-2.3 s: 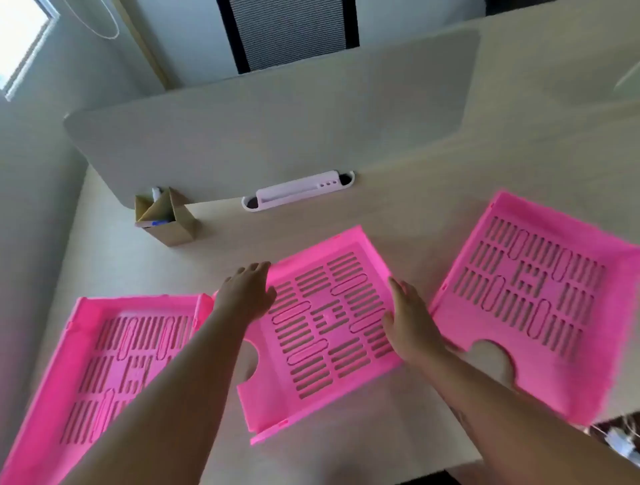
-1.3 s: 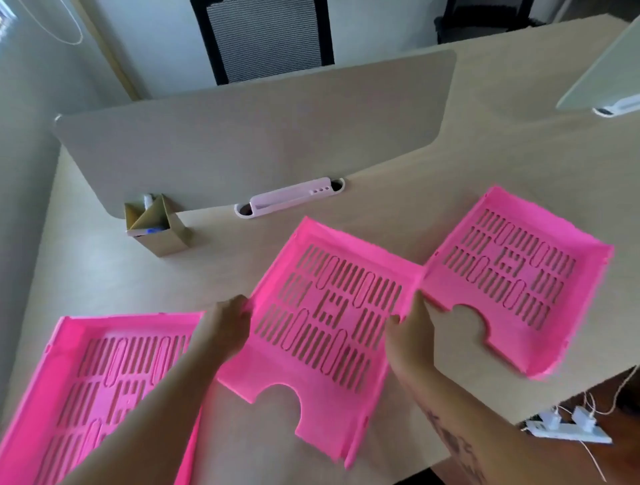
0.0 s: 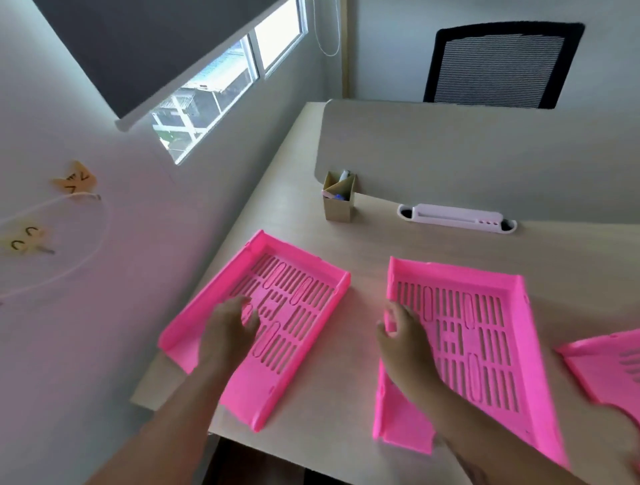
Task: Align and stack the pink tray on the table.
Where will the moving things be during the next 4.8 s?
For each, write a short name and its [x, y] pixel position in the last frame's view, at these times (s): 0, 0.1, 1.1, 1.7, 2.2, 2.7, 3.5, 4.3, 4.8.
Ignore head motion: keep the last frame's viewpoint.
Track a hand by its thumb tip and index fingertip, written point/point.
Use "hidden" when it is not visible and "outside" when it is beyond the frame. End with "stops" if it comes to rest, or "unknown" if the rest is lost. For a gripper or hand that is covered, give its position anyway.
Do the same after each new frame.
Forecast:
pink plastic letter tray: [265, 315] [265, 315] [408, 313] [460, 344] [454, 343] [448, 339] [453, 334] stops
pink plastic letter tray: [615, 375] [615, 375] [615, 375] [615, 375] [615, 375] [615, 375] [615, 375] outside [595, 284]
left hand: [255, 315]/[253, 306] [215, 313]/[210, 302] [317, 330]/[314, 344] [389, 382]/[388, 400] [386, 381]/[383, 400] [382, 378]/[377, 393] [527, 337]/[520, 320] outside [461, 292]/[455, 312]
right hand: [379, 325]/[385, 301] [336, 331]/[345, 310] [496, 332]/[504, 331] [555, 367]/[553, 355] [547, 362]/[545, 348] [540, 355]/[537, 341] outside outside outside

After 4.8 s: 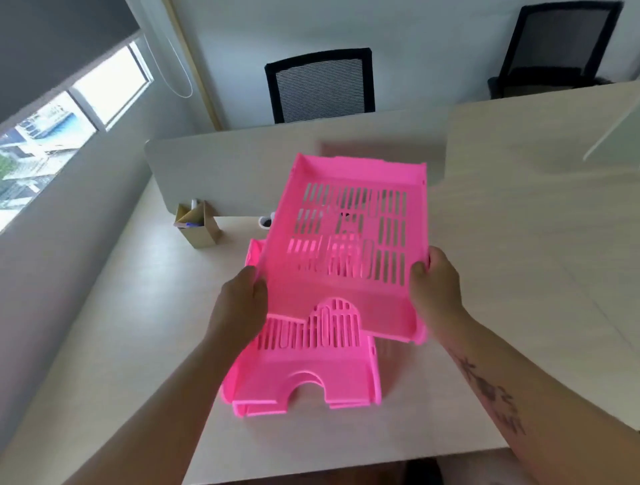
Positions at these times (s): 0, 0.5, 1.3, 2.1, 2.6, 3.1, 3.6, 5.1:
pink plastic letter tray: [346, 240] [302, 297] [297, 291] [271, 304] [272, 307] [278, 307] [282, 304] [286, 306]
left hand: [257, 276]/[257, 293] [211, 352]/[217, 365] [214, 365]/[238, 352] [205, 414]/[231, 381] [211, 417]/[228, 388] [212, 404]/[223, 374] [221, 407]/[237, 383] [231, 387]/[235, 374]
right hand: [423, 264]/[414, 261] [367, 312]/[361, 305] [366, 301]/[359, 294] [343, 295]/[332, 282] [342, 299]/[338, 301] [347, 328]/[341, 314] [343, 313]/[336, 306] [356, 322]/[343, 315]

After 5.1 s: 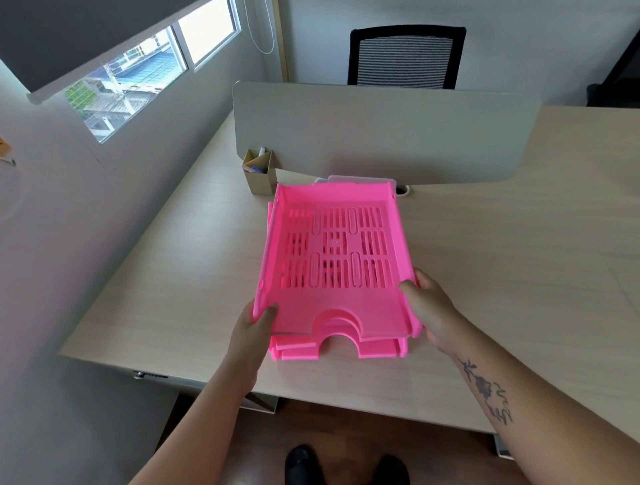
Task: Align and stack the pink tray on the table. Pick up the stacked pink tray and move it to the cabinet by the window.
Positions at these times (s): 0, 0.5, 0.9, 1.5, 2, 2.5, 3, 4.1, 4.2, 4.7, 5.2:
pink plastic letter tray: [338, 268] [338, 268] [338, 268] [338, 268] [328, 268] [327, 269] [342, 267] [363, 267] [363, 268] [348, 265] [348, 265]
pink plastic letter tray: [336, 255] [332, 251] [328, 246] [183, 277] [196, 289] [194, 286] [194, 286] [194, 286] [194, 286] [194, 286] [220, 241]
left hand: [278, 307]/[281, 299] [274, 310]/[281, 305] [264, 298]/[279, 317] [94, 342]/[112, 345] [138, 346]/[139, 342] [276, 321]/[272, 315] [281, 316]/[294, 315] [300, 316]/[310, 304] [301, 317]/[310, 305] [150, 335]/[125, 339] [134, 294]/[144, 301]
right hand: [400, 283]/[389, 274] [402, 269]/[390, 260] [402, 262]/[386, 253] [242, 261]/[254, 250] [378, 280]/[389, 274] [395, 277]/[394, 284] [405, 285]/[406, 271] [430, 300]/[433, 290] [431, 301]/[435, 290] [245, 282]/[249, 263] [285, 259]/[285, 246]

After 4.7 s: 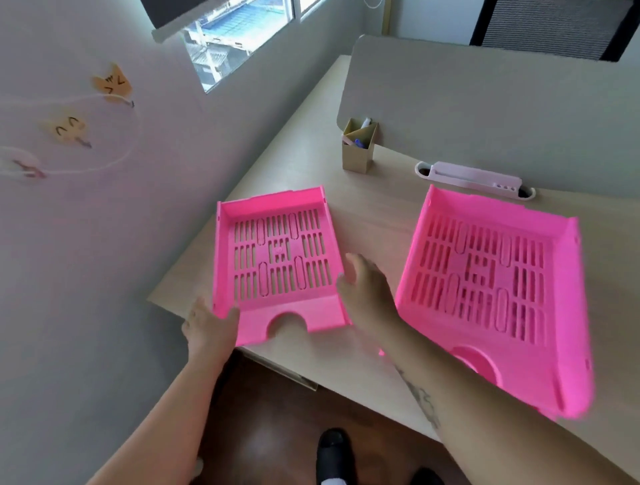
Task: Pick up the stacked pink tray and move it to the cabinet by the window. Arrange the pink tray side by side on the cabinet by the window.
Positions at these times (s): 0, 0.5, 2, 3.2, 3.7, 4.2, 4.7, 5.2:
pink plastic letter tray: [476, 298] [476, 298] [488, 301] outside hidden hidden hidden hidden
pink plastic letter tray: [480, 285] [480, 285] [495, 285] outside hidden hidden hidden hidden
pink plastic letter tray: [279, 260] [321, 222] [501, 266] hidden hidden hidden hidden hidden
left hand: [236, 306]/[210, 303] [235, 267]/[242, 276] [425, 313]/[416, 296] unknown
right hand: [344, 275]/[348, 253] [402, 261]/[400, 244] [587, 363]/[581, 343] unknown

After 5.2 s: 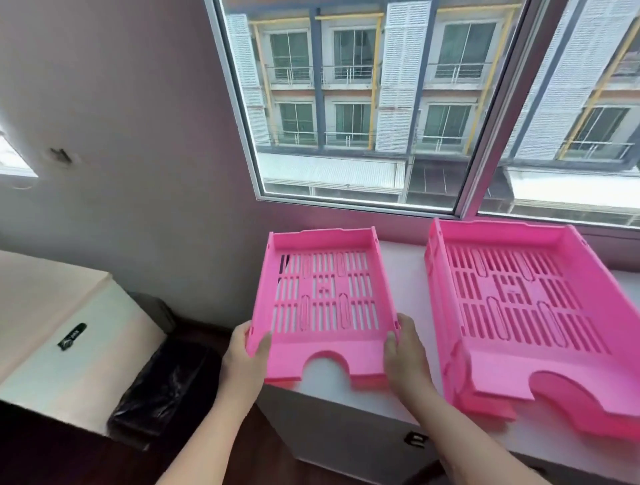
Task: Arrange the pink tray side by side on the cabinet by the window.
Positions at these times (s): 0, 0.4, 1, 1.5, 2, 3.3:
pink plastic letter tray: [515, 335] [515, 335] [515, 335] [502, 320] [484, 305] [470, 300]
pink plastic letter tray: [518, 305] [518, 305] outside outside [621, 327] [631, 326]
left hand: [269, 332]/[256, 321] [409, 283]/[388, 268] [599, 309]/[593, 333] [549, 383]/[518, 341] [529, 363]/[493, 323] [409, 326]/[388, 308]
right hand: [392, 334]/[395, 313] [538, 277]/[550, 259] outside outside outside [555, 363]/[573, 327]

